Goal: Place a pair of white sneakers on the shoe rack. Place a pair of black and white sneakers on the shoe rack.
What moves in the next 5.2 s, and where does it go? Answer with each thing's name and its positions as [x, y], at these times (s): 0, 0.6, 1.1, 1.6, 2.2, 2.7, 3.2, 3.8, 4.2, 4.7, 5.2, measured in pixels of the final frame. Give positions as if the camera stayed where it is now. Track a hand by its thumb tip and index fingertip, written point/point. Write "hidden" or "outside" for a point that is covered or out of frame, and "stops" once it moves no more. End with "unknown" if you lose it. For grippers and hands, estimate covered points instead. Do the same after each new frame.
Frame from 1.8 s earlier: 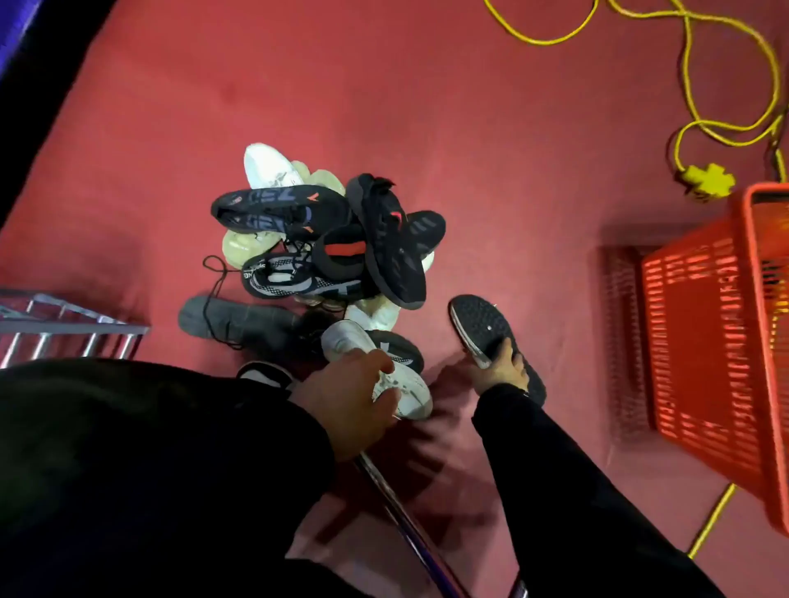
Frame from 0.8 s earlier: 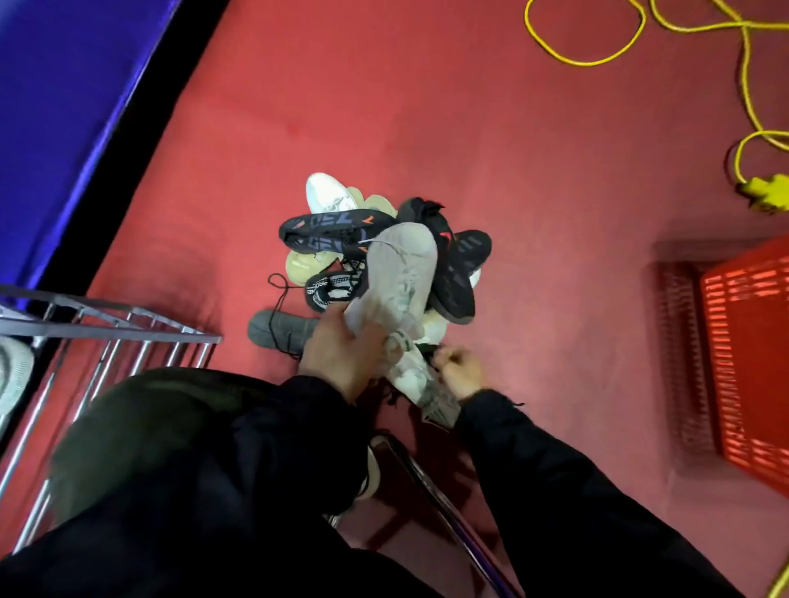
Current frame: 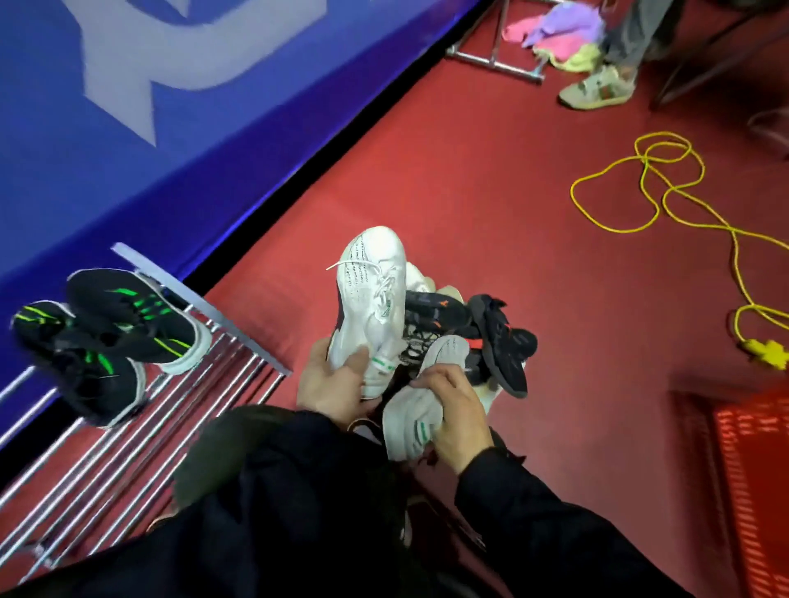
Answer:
white sneaker with green heel stripe: [370, 308] [98, 284] outside outside outside outside outside outside stops
white sneaker with green heel stripe: [422, 397] [176, 311] outside outside outside outside outside outside stops
left hand: [365, 349]/[355, 342] [55, 409]/[142, 369] outside outside outside outside outside outside [156, 325]/[168, 320] [356, 387]/[356, 391] [343, 393]/[342, 395]
right hand: [425, 401]/[428, 386] [193, 366]/[172, 366] outside outside outside/[2, 499] outside outside outside [189, 322]/[182, 340] [385, 398]/[384, 401] [402, 409]/[413, 387]

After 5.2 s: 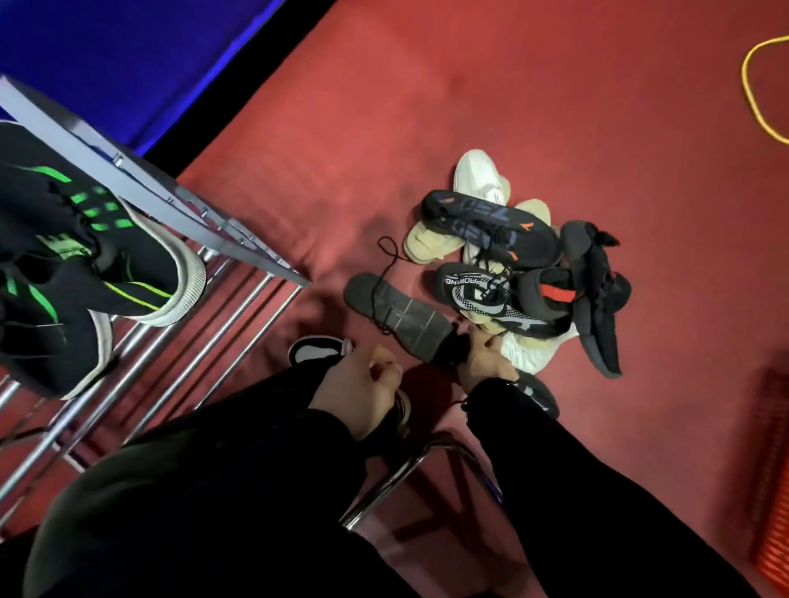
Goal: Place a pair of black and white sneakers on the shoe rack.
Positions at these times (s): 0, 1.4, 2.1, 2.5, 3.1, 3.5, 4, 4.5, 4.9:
black and white mesh sneaker: [523, 387] [373, 292] [315, 284] [65, 339] outside outside outside outside outside
black and white mesh sneaker: [493, 300] [488, 297] [474, 342] [366, 292] outside outside outside outside outside
left hand: [397, 367]/[395, 366] [367, 326]/[364, 325] [281, 299]/[312, 297] [54, 361]/[75, 348] outside outside outside outside outside
right hand: [451, 359]/[465, 331] [473, 286]/[442, 297] [466, 364]/[462, 371] [387, 347]/[377, 335] outside outside outside outside outside

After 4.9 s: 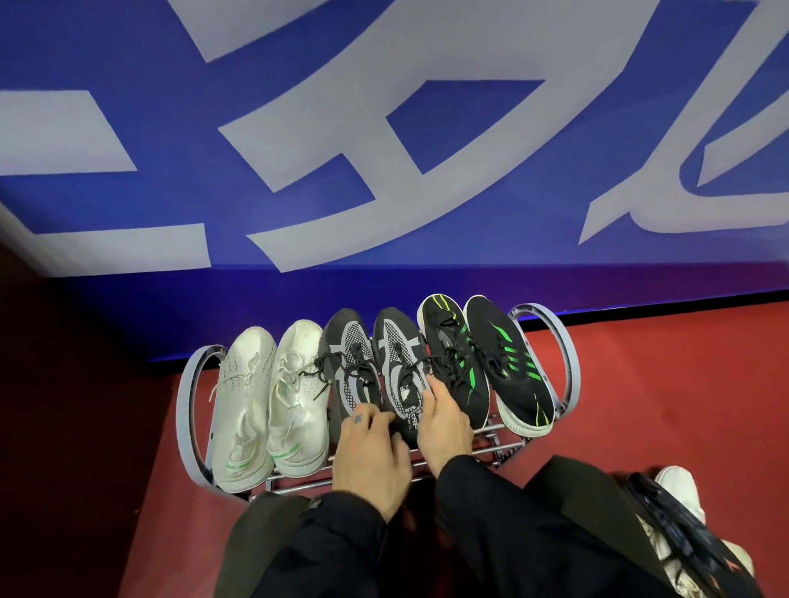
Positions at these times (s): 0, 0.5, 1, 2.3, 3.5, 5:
black and white mesh sneaker: [401, 370] [400, 366] [407, 364] [421, 362] stops
black sneaker with green stripes: [454, 359] [454, 359] [456, 361] [460, 351] [456, 365] [484, 407]
left hand: [394, 435]/[392, 421] [400, 446]/[396, 432] [426, 459]/[427, 436] [426, 403]/[411, 377] [459, 420]/[442, 393] [771, 564]/[761, 552]
right hand: [429, 391]/[428, 374] [406, 427]/[408, 399] [476, 412]/[479, 427] [573, 347]/[552, 351] [505, 400]/[494, 404] outside

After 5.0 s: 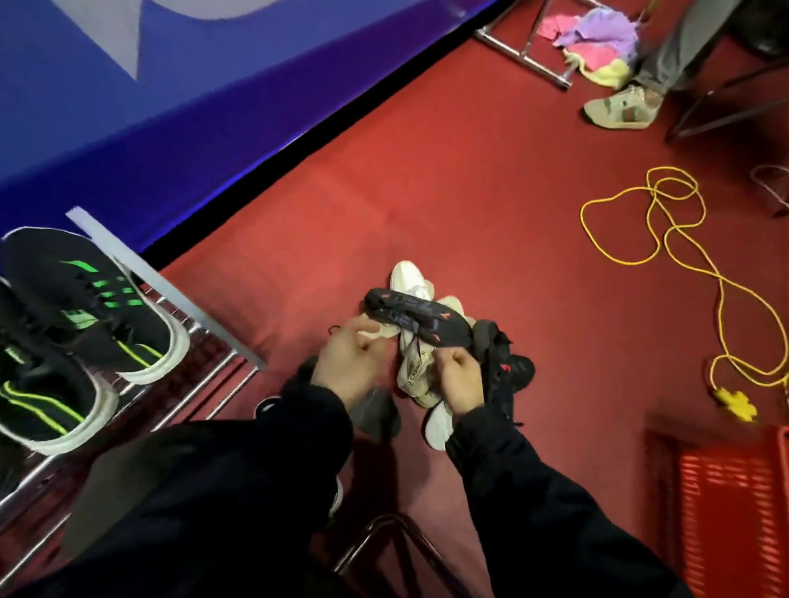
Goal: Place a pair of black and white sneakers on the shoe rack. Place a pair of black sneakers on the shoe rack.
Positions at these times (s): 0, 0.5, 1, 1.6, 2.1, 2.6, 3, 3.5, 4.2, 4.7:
black sneaker with orange logos: [367, 409] [362, 393] [358, 379] [414, 366] [384, 313] [359, 274] [354, 274] [346, 232] outside outside
black sneaker with orange logos: [418, 317] [418, 317] [418, 317] [418, 317] [418, 317] [423, 315] [425, 314] [417, 214] hidden outside
left hand: [388, 343]/[386, 334] [371, 374]/[373, 369] [345, 357]/[342, 355] [376, 381]/[369, 384] [357, 349]/[345, 342] [344, 315]/[336, 315] [341, 317]/[332, 313] [305, 280]/[313, 286] outside outside

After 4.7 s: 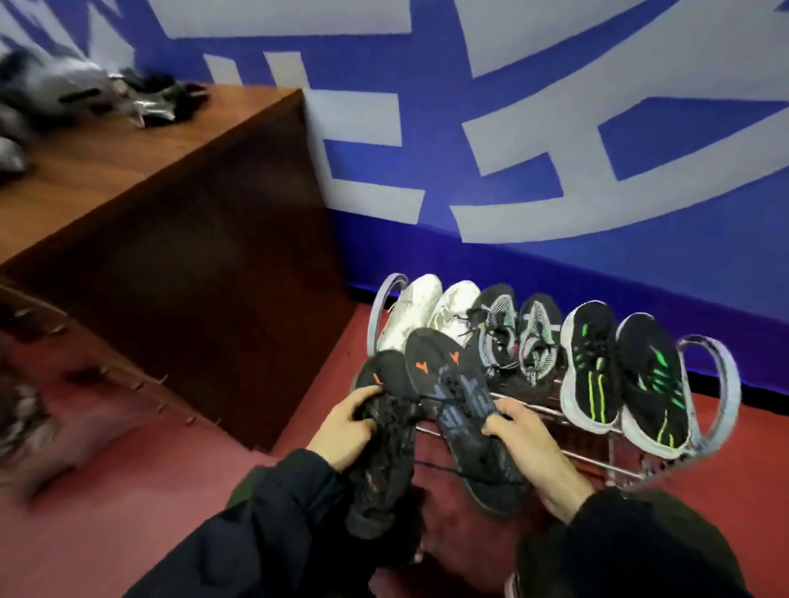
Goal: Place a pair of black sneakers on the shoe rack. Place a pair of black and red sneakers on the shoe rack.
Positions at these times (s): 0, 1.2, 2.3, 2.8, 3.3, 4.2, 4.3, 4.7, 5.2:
black sneaker with orange logos: [382, 441] [416, 400] [403, 396] stops
black sneaker with orange logos: [466, 417] [475, 439] [436, 409] [431, 405] stops
left hand: [372, 433]/[385, 385] [416, 383]/[414, 380] [407, 409]/[399, 404] [413, 409]/[404, 405] [481, 420]/[483, 428] outside outside outside outside
right hand: [481, 429]/[478, 426] [479, 430]/[484, 429] [448, 400]/[456, 406] [443, 404]/[452, 405] [493, 432]/[491, 438] outside outside outside outside

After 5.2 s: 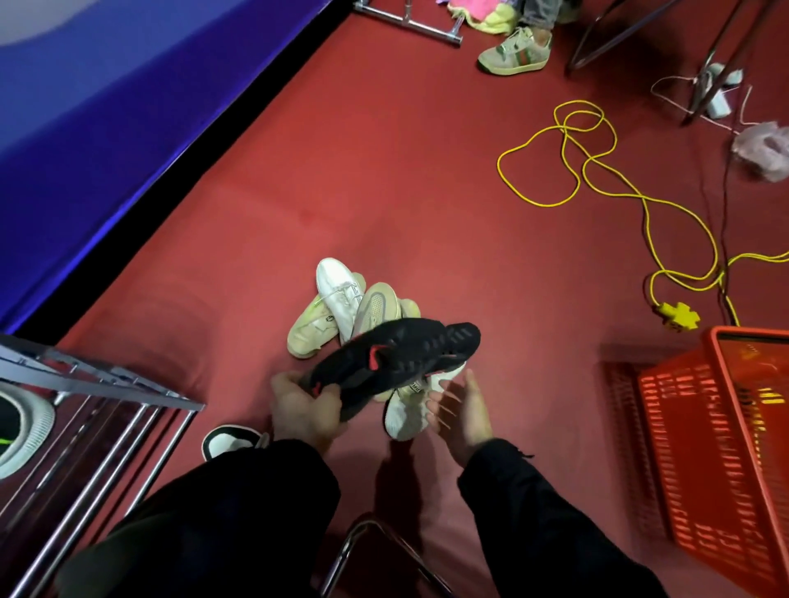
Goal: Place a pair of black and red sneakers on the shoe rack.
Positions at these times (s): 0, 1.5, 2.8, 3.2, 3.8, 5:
black and red sneaker: [380, 360] outside outside outside outside hidden
black and red sneaker: [450, 345] [71, 353] outside outside outside outside
left hand: [332, 387]/[309, 382] outside outside outside outside outside
right hand: [463, 368]/[435, 385] [144, 394]/[140, 383] [37, 580]/outside [38, 567]/[59, 585] [25, 572]/[37, 587] outside

